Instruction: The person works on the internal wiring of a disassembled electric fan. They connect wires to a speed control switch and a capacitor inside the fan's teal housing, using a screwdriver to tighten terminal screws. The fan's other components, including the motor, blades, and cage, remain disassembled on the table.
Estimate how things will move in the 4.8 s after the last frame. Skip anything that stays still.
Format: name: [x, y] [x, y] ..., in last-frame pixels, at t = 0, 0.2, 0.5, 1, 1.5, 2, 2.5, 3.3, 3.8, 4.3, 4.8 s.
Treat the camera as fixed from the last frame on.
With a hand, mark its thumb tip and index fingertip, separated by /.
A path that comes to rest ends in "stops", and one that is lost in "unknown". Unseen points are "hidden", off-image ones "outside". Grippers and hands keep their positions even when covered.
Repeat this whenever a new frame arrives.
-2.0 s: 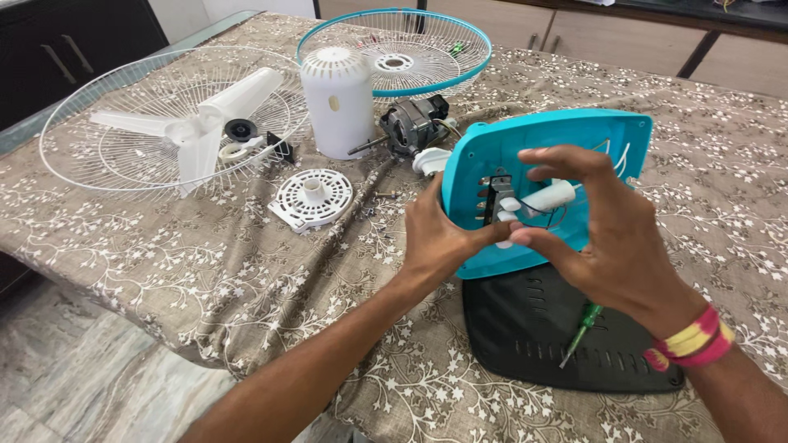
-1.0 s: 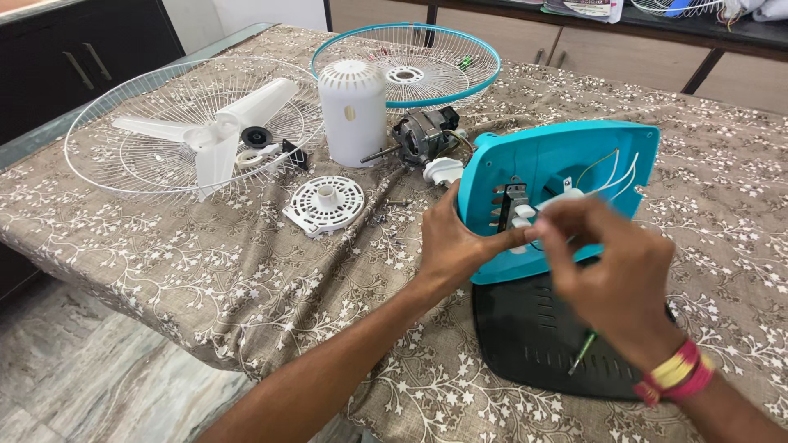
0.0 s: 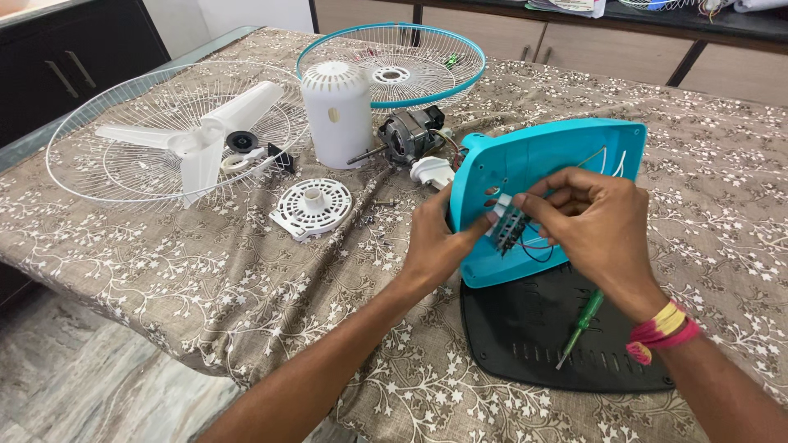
black speed switch with white buttons: [507, 223] [504, 219] [507, 218] [514, 214] [502, 209] [502, 209] [507, 212] [505, 208] [493, 208] [490, 216] [488, 216]
left hand: [496, 218]/[487, 192] [489, 219]/[481, 201] [490, 221]/[482, 200] [479, 225]/[482, 194] [488, 215]/[481, 198] [510, 230]/[487, 192] [503, 238]/[484, 189] [499, 233]/[486, 205] [500, 216]/[482, 198] stops
right hand: [524, 201]/[531, 198] [532, 196]/[523, 186] [543, 203]/[543, 175] [515, 231]/[527, 201] [520, 273]/[497, 255] [519, 270]/[496, 254] [516, 272]/[497, 256] [516, 265]/[495, 249] [517, 277]/[498, 263] [497, 249]/[514, 242] [491, 267]/[513, 247]

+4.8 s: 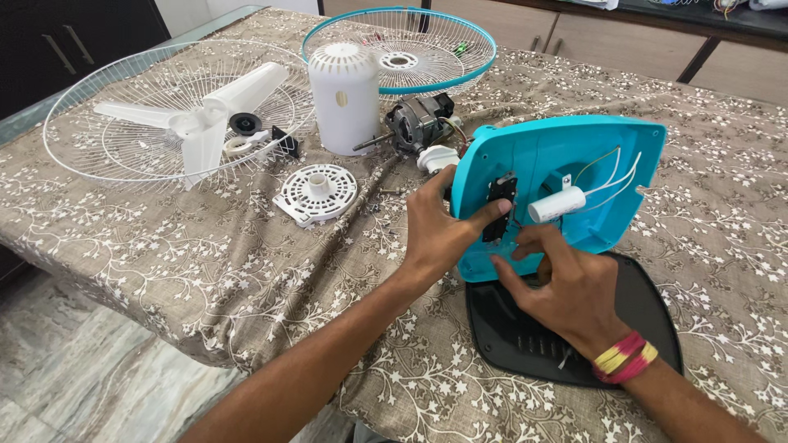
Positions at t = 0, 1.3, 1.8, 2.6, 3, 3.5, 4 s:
teal fan base housing: [557, 191] [557, 191] [566, 175] [588, 162] [583, 159] [570, 161] [566, 162]
black speed switch with white buttons: [499, 207] [501, 204] [520, 188] [549, 184] [547, 181] [540, 180] [540, 179]
left hand: [510, 205]/[486, 179] [514, 214]/[484, 170] [533, 197]/[499, 161] [569, 193]/[531, 176] [566, 192]/[528, 172] [558, 194]/[521, 167] [553, 194]/[519, 168]
right hand: [498, 259]/[523, 239] [491, 258]/[515, 232] [528, 211]/[541, 203] [419, 220]/[398, 194] [420, 233]/[380, 207] [401, 214]/[379, 194] [377, 213]/[376, 205]

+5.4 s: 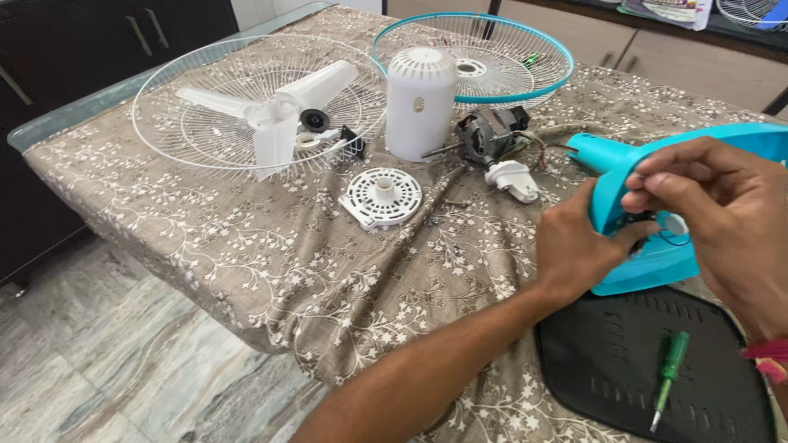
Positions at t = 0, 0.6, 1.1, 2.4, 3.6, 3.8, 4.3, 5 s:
teal fan base housing: [665, 203] [697, 213] [694, 206] [693, 205] [691, 197] [691, 196] [696, 200] [704, 211]
right hand: [655, 177]/[646, 175] [678, 208]/[675, 198] [666, 199]/[667, 189] [667, 200]/[673, 197] [662, 194]/[690, 211] [666, 188]/[690, 217] [663, 195]/[689, 214] [694, 347]/[667, 312]

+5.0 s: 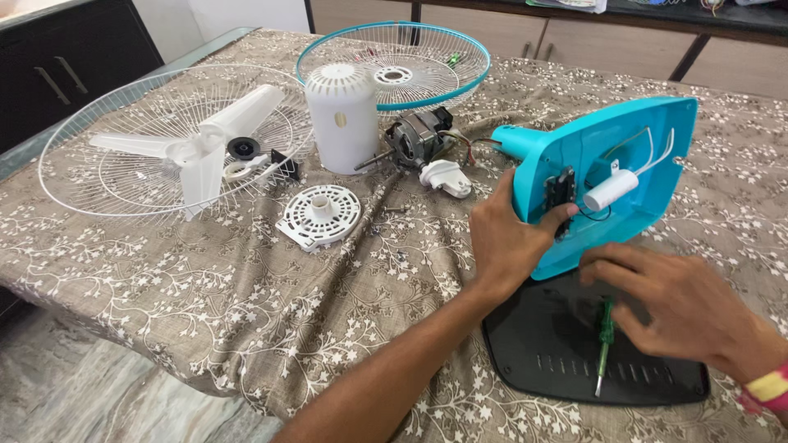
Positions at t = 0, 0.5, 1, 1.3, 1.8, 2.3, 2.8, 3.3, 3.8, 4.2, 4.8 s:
black speed switch with white buttons: [559, 197] [560, 198] [559, 200] [563, 201] [561, 204] [561, 203] [563, 202] [564, 203] [562, 203] [562, 202] [564, 215]
green screwdriver: [606, 341] [635, 299] [660, 186] [645, 200] [626, 200] [620, 201] [632, 206] [639, 209] [623, 196] [632, 206] [629, 199]
left hand: [579, 207]/[536, 181] [581, 211]/[536, 181] [576, 213]/[522, 150] [579, 214]/[530, 142] [578, 214]/[530, 145] [578, 214]/[527, 150] [580, 215]/[527, 149] [582, 216]/[531, 150] [580, 216]/[530, 151] [576, 205]/[533, 158] [562, 190]/[536, 162]
right hand: [622, 307]/[593, 279] [629, 299]/[635, 282] [659, 194]/[666, 173] [646, 212]/[648, 193] [630, 214]/[634, 198] [627, 207]/[654, 218] [620, 211]/[653, 210] [618, 221]/[649, 195] [629, 205]/[642, 203] [629, 217]/[649, 201] [621, 209]/[638, 199]

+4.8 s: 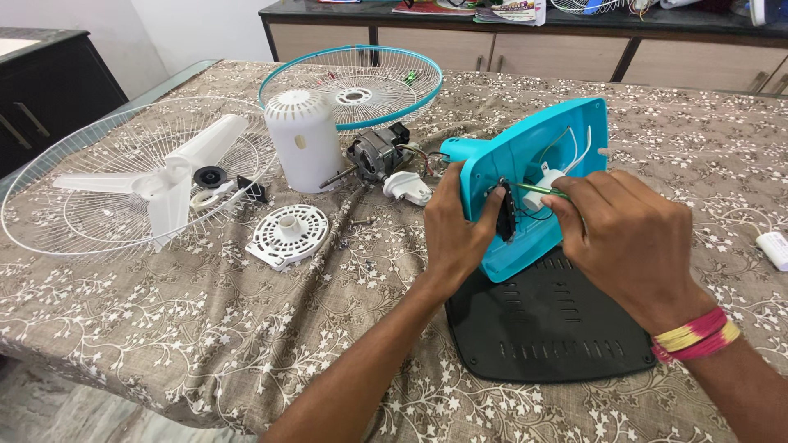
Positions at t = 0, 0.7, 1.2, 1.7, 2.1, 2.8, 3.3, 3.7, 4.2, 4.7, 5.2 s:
green screwdriver: [552, 191] [548, 195] [535, 201] [537, 194] [531, 191] [564, 258] [525, 309] [502, 308] stops
left hand: [500, 188]/[475, 165] [504, 192]/[475, 176] [504, 191]/[475, 170] [507, 203]/[474, 170] [502, 203]/[471, 167] [513, 218]/[475, 161] [508, 223]/[476, 176] [511, 224]/[476, 180] [510, 223]/[470, 179] [518, 234]/[465, 189] [513, 232]/[473, 189]
right hand: [547, 200]/[559, 190] [560, 216]/[566, 192] [537, 204]/[550, 234] [543, 195]/[537, 211] [533, 191]/[537, 218] [554, 258]/[577, 279] [521, 305]/[513, 281] [526, 271]/[525, 244] [510, 260]/[505, 249] [380, 270]/[367, 255] [381, 257]/[369, 255]

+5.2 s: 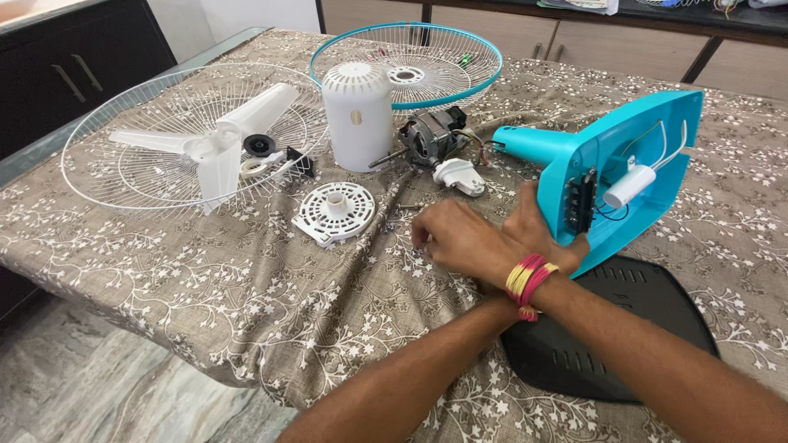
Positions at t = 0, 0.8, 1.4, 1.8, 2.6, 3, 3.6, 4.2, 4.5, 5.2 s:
small metal screw: hidden hidden hidden hidden hidden [406, 219] [618, 225] [587, 238] [587, 237] hidden
left hand: [583, 233]/[543, 183] [562, 277]/[553, 249] [565, 271]/[551, 245] [565, 278]/[553, 255] [585, 232]/[551, 190] [593, 246]/[559, 193] [586, 232]/[556, 188] stops
right hand: [436, 245]/[422, 241] [429, 230]/[411, 216] [444, 239]/[396, 203] [436, 242]/[387, 225] [413, 231]/[409, 228] [415, 219]/[406, 218] [632, 227]/[618, 220] [597, 244]/[589, 239] [596, 244]/[594, 238] [599, 238]/[605, 238]

